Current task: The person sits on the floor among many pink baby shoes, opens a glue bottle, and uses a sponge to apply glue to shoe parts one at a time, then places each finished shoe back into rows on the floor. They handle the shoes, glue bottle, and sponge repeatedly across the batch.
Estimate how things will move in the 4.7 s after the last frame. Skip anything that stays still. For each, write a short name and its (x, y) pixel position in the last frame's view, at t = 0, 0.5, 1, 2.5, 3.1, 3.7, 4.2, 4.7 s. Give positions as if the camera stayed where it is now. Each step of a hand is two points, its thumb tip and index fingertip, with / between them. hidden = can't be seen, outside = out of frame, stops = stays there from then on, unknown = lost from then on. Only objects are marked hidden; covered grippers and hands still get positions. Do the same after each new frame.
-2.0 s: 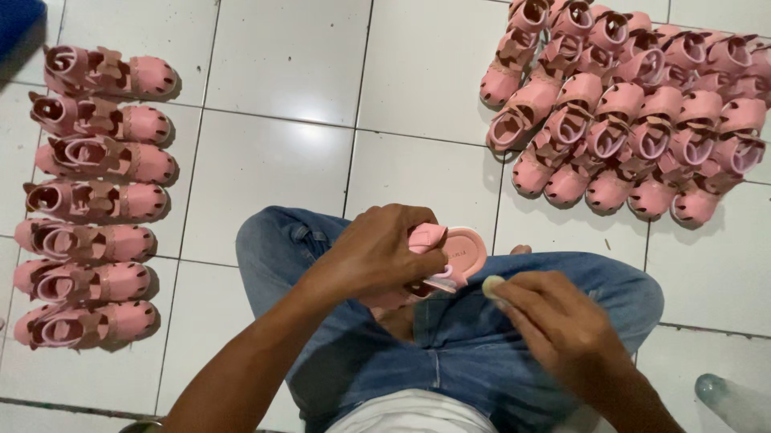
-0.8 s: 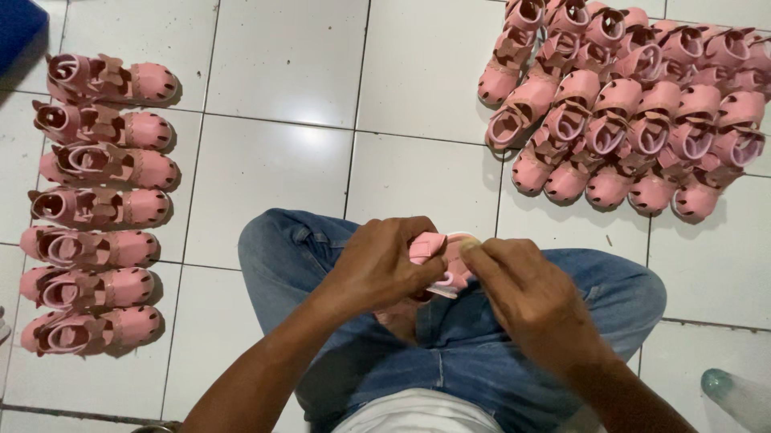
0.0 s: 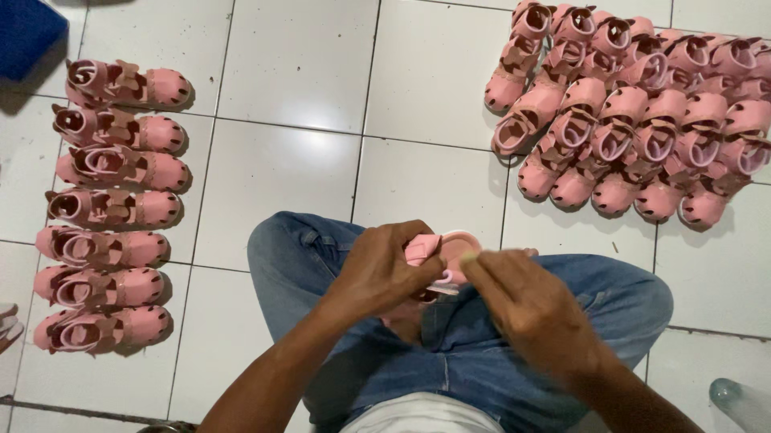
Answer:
small pale sponge: (469, 259) (483, 292) (535, 222) (440, 246) (429, 245) (428, 252) (423, 268) (440, 249)
pink baby shoe: (434, 267) (440, 284) (381, 196) (372, 183) stops
pink baby shoe: (528, 120) (528, 120) (528, 120) (382, 317) (388, 325) stops
left hand: (440, 267)/(431, 254) (421, 247)/(446, 257) (371, 149)/(390, 174) (399, 272)/(410, 242) (424, 251)/(424, 248) (417, 250)/(421, 249) (406, 245)/(415, 239) (436, 265)/(439, 253)
right hand: (490, 294)/(472, 256) (494, 300)/(486, 284) (548, 223)/(537, 212) (453, 243)/(449, 240) (437, 240)/(435, 231) (441, 269)/(438, 249) (449, 257)/(446, 244) (448, 248)/(443, 236)

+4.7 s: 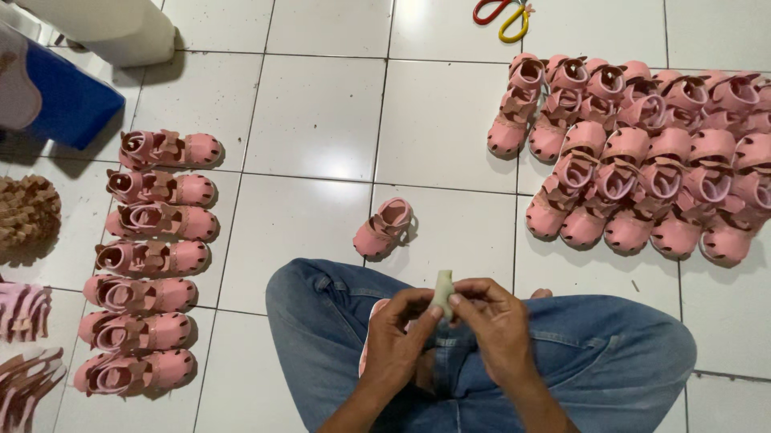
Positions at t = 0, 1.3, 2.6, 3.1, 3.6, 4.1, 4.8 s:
small pale sponge: (443, 295) (421, 286) (432, 329) (428, 326) (425, 322) (456, 300) (471, 304)
pink baby shoe: (373, 337) (388, 346) (387, 353) (387, 351) (387, 350) (392, 343) (425, 366)
left hand: (439, 312)/(442, 299) (369, 311)/(367, 300) (405, 353)/(403, 306) (405, 353)/(398, 301) (401, 348)/(398, 300) (363, 278)/(406, 284) (420, 336)/(430, 313)
right hand: (452, 293)/(448, 281) (427, 285)/(426, 278) (433, 350)/(431, 323) (429, 340)/(409, 311) (434, 338)/(425, 314) (459, 300)/(461, 284) (488, 305)/(486, 295)

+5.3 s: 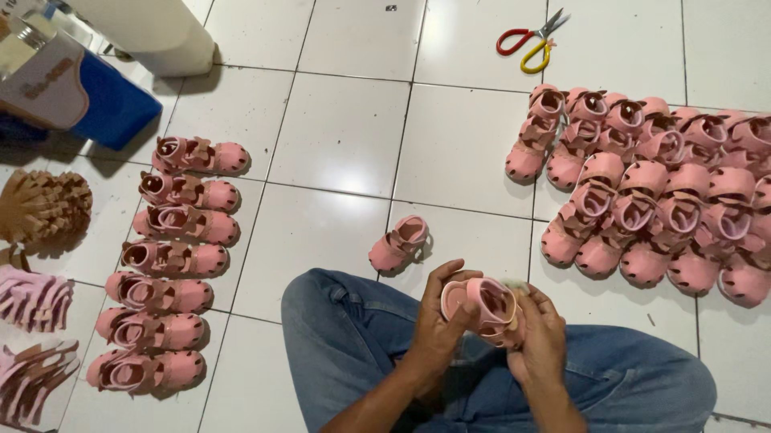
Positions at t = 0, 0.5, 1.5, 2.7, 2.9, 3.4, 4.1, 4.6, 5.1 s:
small pale sponge: (516, 287) (534, 245) (492, 213) (498, 234) (498, 237) (473, 268) (459, 295) (464, 300) (480, 276)
pink baby shoe: (399, 244) (407, 237) (421, 232) outside (38, 416) (108, 405) stops
pink baby shoe: (484, 309) (509, 271) (478, 219) (103, 431) (123, 416) (159, 406) stops
left hand: (472, 302)/(462, 266) (432, 236)/(410, 214) (435, 260)/(445, 235) (86, 400)/(70, 418) (94, 379)/(60, 407) (374, 295)/(388, 284) (438, 299)/(452, 293) (453, 306)/(450, 286) (469, 296)/(478, 280)
right hand: (526, 296)/(523, 288) (546, 244)/(549, 242) (502, 201)/(506, 202) (459, 208)/(461, 194) (491, 210)/(492, 201) (493, 268)/(489, 256) (453, 324)/(469, 304) (470, 309)/(470, 296) (486, 287)/(480, 268)

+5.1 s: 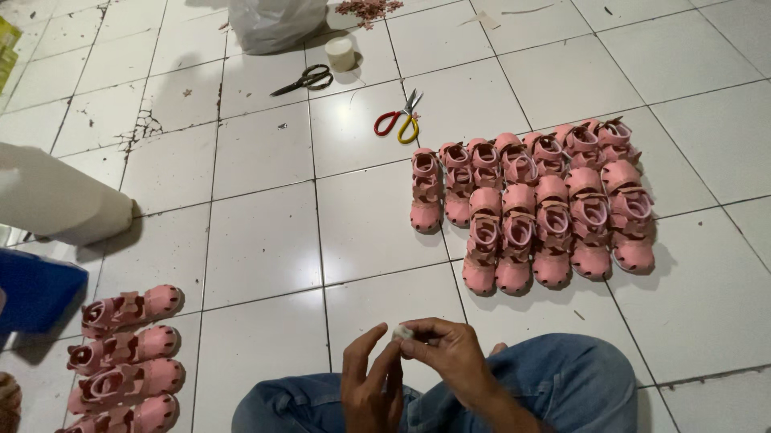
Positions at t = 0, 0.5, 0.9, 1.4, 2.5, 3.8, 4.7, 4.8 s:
small pale sponge: (401, 333) hidden hidden hidden (395, 282) (400, 355) (435, 327) (427, 338)
pink baby shoe: (485, 216) (485, 216) (487, 221) (388, 301) (386, 347) (373, 373) (387, 358) (372, 353)
pink baby shoe: (479, 269) (479, 269) (479, 269) (411, 354) (375, 314) stops
left hand: (396, 357)/(396, 339) (479, 279)/(475, 255) (495, 243)/(489, 230) (393, 308)/(384, 299) (405, 375)/(370, 323) (370, 372)/(368, 335) (355, 360)/(381, 322) (380, 375)/(365, 323)
right hand: (407, 342)/(400, 326) (407, 313)/(406, 295) (416, 313)/(421, 317) (424, 356)/(416, 350) (398, 287)/(401, 275) (413, 369)/(403, 352) (444, 338)/(450, 321) (439, 343)/(441, 326)

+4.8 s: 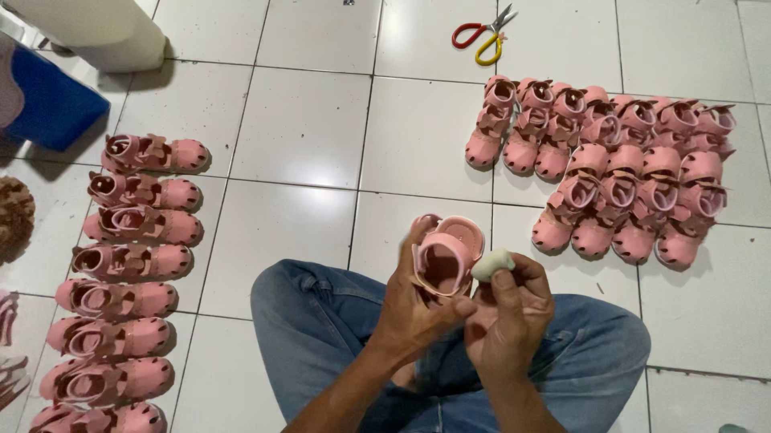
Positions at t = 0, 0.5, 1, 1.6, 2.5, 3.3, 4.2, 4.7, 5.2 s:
small pale sponge: (492, 265) (488, 267) (531, 258) (451, 211) (527, 237) (543, 254) (506, 261) (508, 259) (535, 276)
pink baby shoe: (446, 262) (449, 284) (375, 204) (387, 212) stops
pink baby shoe: (426, 225) (426, 225) (426, 225) (443, 229) (492, 271) (480, 289) (464, 296) (461, 292) (490, 284)
left hand: (452, 285)/(435, 233) (454, 272)/(457, 254) (387, 204)/(353, 180) (434, 217)/(422, 219) (472, 257)/(481, 233) (485, 270)/(479, 256) (473, 282)/(462, 266) (434, 240)/(452, 258) (492, 293)/(462, 253)
right hand: (505, 273)/(509, 258) (499, 278)/(508, 264) (540, 264)/(545, 255) (450, 197)/(452, 195) (529, 244)/(538, 244) (544, 265)/(556, 240) (516, 276)/(515, 256) (514, 257)/(513, 246) (546, 282)/(550, 278)

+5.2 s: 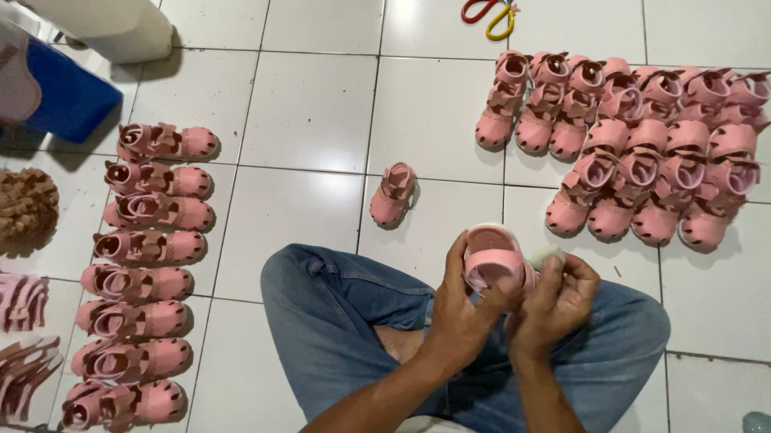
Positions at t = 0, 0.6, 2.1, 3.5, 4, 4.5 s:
small pale sponge: (546, 257) (553, 239) (507, 215) hidden hidden hidden
pink baby shoe: (393, 195) (393, 195) (410, 258) (222, 288) (191, 417) (161, 423)
pink baby shoe: (495, 265) (510, 255) (492, 254) (221, 237) (254, 418) hidden
left hand: (497, 274)/(469, 234) (454, 236)/(425, 213) (398, 287)/(401, 227) (244, 279)/(234, 284) (216, 398)/(214, 420) (238, 372)/(217, 362)
right hand: (557, 263)/(562, 259) (558, 243)/(567, 244) (508, 214)/(509, 209) (468, 191)/(471, 187) (416, 259)/(420, 253) (619, 249)/(633, 242)

